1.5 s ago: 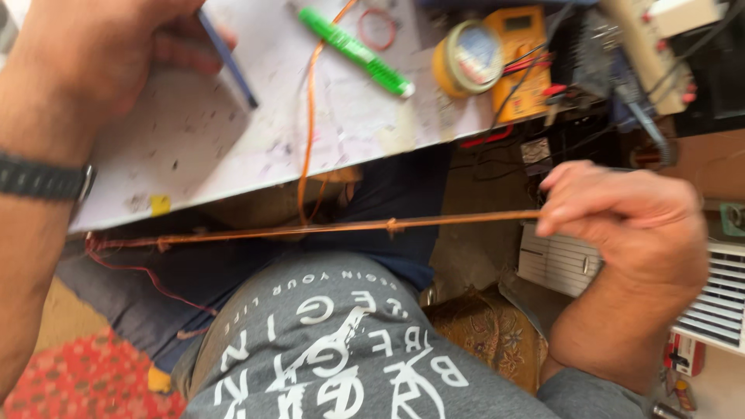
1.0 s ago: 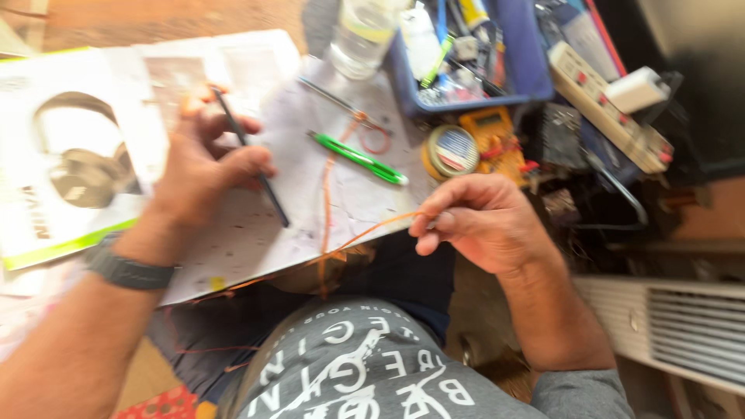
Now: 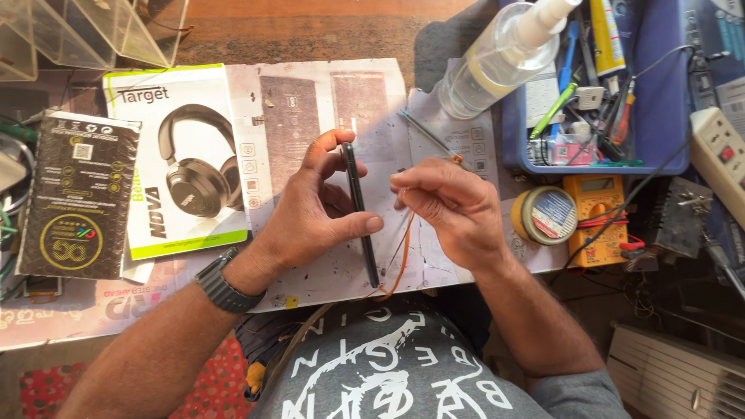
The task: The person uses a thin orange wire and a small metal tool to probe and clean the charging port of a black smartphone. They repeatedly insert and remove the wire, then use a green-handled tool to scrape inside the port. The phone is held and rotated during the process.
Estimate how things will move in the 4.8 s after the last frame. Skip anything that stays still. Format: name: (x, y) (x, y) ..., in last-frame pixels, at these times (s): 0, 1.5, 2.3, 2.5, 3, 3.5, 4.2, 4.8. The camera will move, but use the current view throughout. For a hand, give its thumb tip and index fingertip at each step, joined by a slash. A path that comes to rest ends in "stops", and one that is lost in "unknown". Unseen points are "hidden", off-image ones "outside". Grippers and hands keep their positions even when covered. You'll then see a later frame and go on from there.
black smartphone: (361, 214) (351, 210) (351, 204) (353, 204) (351, 208) (348, 213) stops
orange cord with metal ejector pin: (402, 265) (387, 182) (392, 186) (394, 189) (391, 187) (381, 183) (374, 182) (375, 184)
left hand: (377, 227)/(349, 134) (370, 208)/(363, 159) (372, 202)/(367, 164) (375, 203)/(368, 159) (373, 204)/(367, 167) (368, 212)/(360, 163) (362, 211)/(357, 165) (361, 212)/(357, 165)
right hand: (405, 200)/(397, 184) (396, 158)/(402, 138) (397, 160)/(400, 148) (395, 161)/(398, 149) (385, 163)/(392, 149) (368, 156)/(376, 142) stops

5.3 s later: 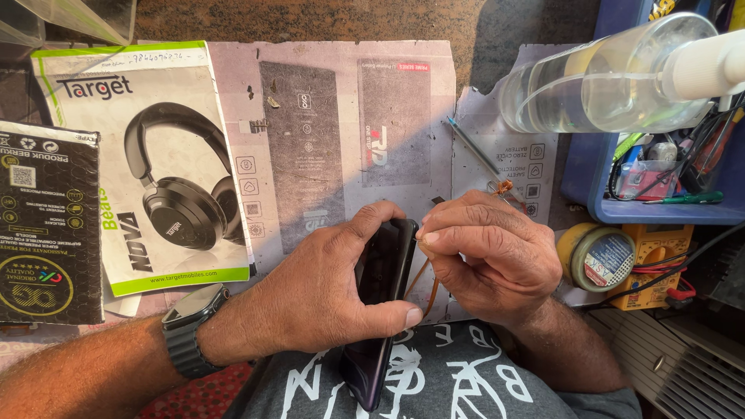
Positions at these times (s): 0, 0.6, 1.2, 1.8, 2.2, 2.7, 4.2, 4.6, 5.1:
black smartphone: (383, 306) (381, 308) (381, 307) (381, 308) (380, 310) (410, 383) (457, 288) (452, 286) (456, 282)
orange cord with metal ejector pin: (433, 292) (430, 292) (430, 291) (437, 287) (445, 321) (415, 361) stops
left hand: (410, 320)/(399, 215) (409, 324)/(402, 217) (407, 324)/(401, 220) (411, 324)/(398, 208) (413, 325)/(394, 213) outside/(405, 258) (405, 242)/(411, 221) (405, 238)/(380, 205) (405, 237)/(412, 239)
right hand: (420, 249)/(435, 237) (421, 241)/(435, 237) (417, 243)/(432, 239) (457, 238)/(471, 237) (479, 345)/(483, 338) (475, 382)/(493, 333) (467, 313)/(456, 266) (461, 309)/(453, 265) (464, 306)/(456, 263)

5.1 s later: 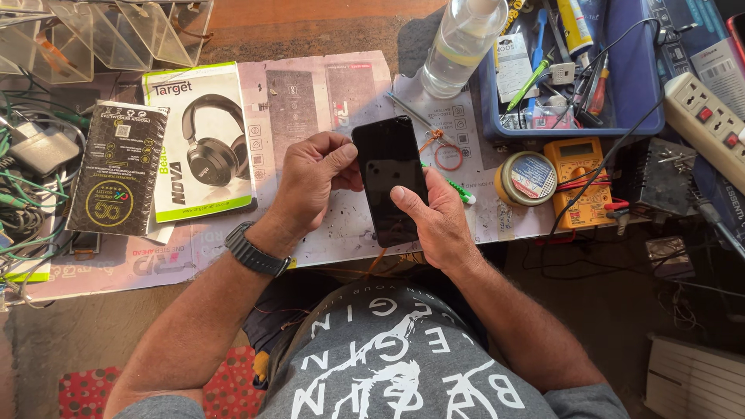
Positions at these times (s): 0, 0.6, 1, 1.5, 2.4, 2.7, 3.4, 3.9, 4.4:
black smartphone: (392, 182) (392, 180) (392, 178) (394, 178) (394, 179) (394, 178) (414, 169) (411, 176) (404, 185)
small black SIM card tray: hidden hidden hidden (351, 143) hidden hidden (334, 137) (352, 142) (349, 145)
left hand: (350, 147)/(357, 153) (349, 142)/(359, 149) (348, 142)/(358, 150) (347, 142)/(356, 150) (349, 145)/(354, 156) (348, 145)/(356, 153) (318, 136)/(330, 142) (332, 139)/(347, 146) (328, 142)/(340, 151)
right hand: (397, 191)/(394, 176) (398, 185)/(395, 172) (399, 185)/(396, 171) (402, 185)/(397, 171) (404, 186)/(398, 173) (406, 185)/(399, 170) (425, 175)/(417, 166) (425, 176)/(412, 170) (423, 181)/(397, 191)

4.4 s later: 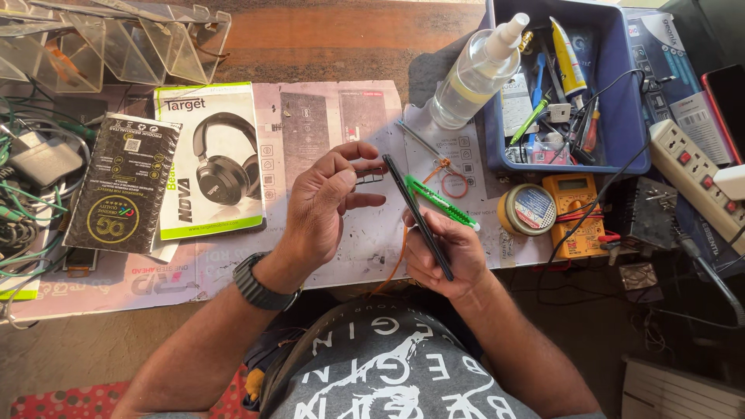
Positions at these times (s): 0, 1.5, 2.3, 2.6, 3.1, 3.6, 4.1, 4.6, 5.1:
black smartphone: (418, 216) (413, 222) (408, 221) (408, 223) (408, 217) (406, 211) (406, 207) stops
left hand: (349, 173)/(360, 182) (357, 184)/(364, 194) (358, 185)/(367, 190) (366, 185)/(373, 192) (368, 180)/(383, 149) (370, 173)/(384, 145) (357, 163)/(371, 169) (360, 170)/(368, 182) (354, 170)/(360, 182)
right hand: (436, 214)/(411, 222) (426, 229)/(412, 209) (417, 233)/(409, 211) (416, 235)/(406, 210) (421, 224)/(406, 202) (417, 216)/(401, 193) stops

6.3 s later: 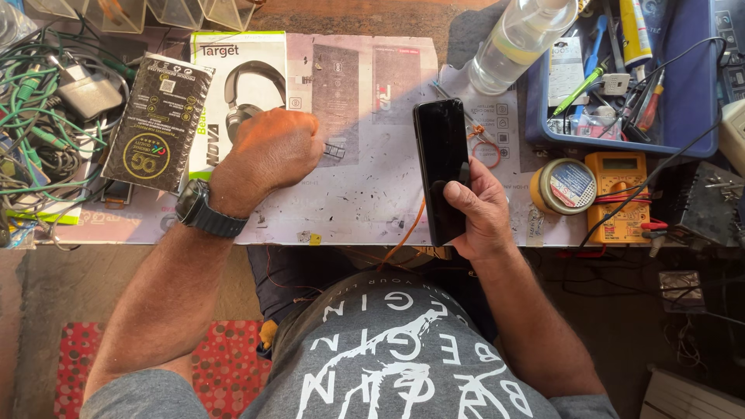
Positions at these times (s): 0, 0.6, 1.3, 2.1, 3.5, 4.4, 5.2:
black smartphone: (443, 170) (423, 189) (426, 198) (433, 184) (427, 183) (426, 180) (427, 193)
left hand: (316, 138)/(308, 145) (395, 165)/(393, 130) (400, 179)/(382, 149) (412, 168)/(398, 128) (411, 168)/(395, 124) (409, 168)/(394, 123) (426, 209)/(418, 164)
right hand: (453, 186)/(442, 160) (459, 209)/(387, 175) (441, 222)/(400, 157) (442, 201)/(413, 148) (434, 196)/(410, 154) (436, 194)/(409, 154) (441, 168)/(416, 153)

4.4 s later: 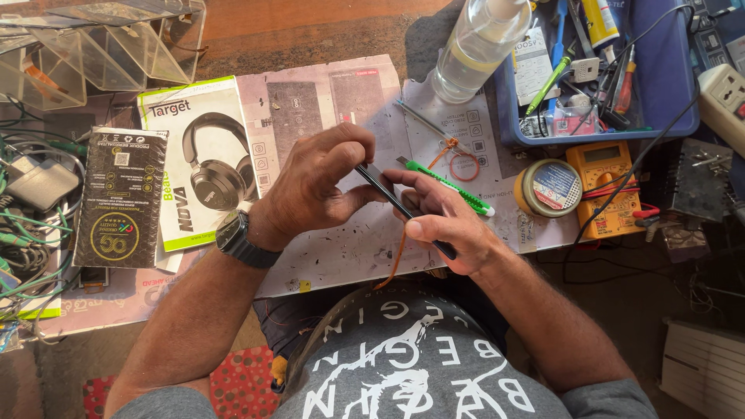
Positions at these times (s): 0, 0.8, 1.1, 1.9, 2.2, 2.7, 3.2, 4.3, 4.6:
black smartphone: (405, 211) (408, 223) (412, 226) (400, 183) (412, 173) (403, 196) (415, 210) (414, 226) (412, 225)
left hand: (386, 200)/(360, 164) (410, 240)/(392, 203) (413, 248)/(405, 215) (434, 287)/(428, 270) (429, 265)/(402, 224) (392, 206)/(367, 129) (410, 226)/(377, 184) (405, 230)/(387, 221) (406, 232)/(386, 221)
right hand: (417, 228)/(384, 179) (418, 195)/(391, 177) (417, 197)/(390, 176) (416, 184)/(397, 163) (435, 179)/(409, 150) (409, 232)/(396, 150) (420, 252)/(391, 171) (432, 267)/(393, 194) (433, 265)/(389, 195)

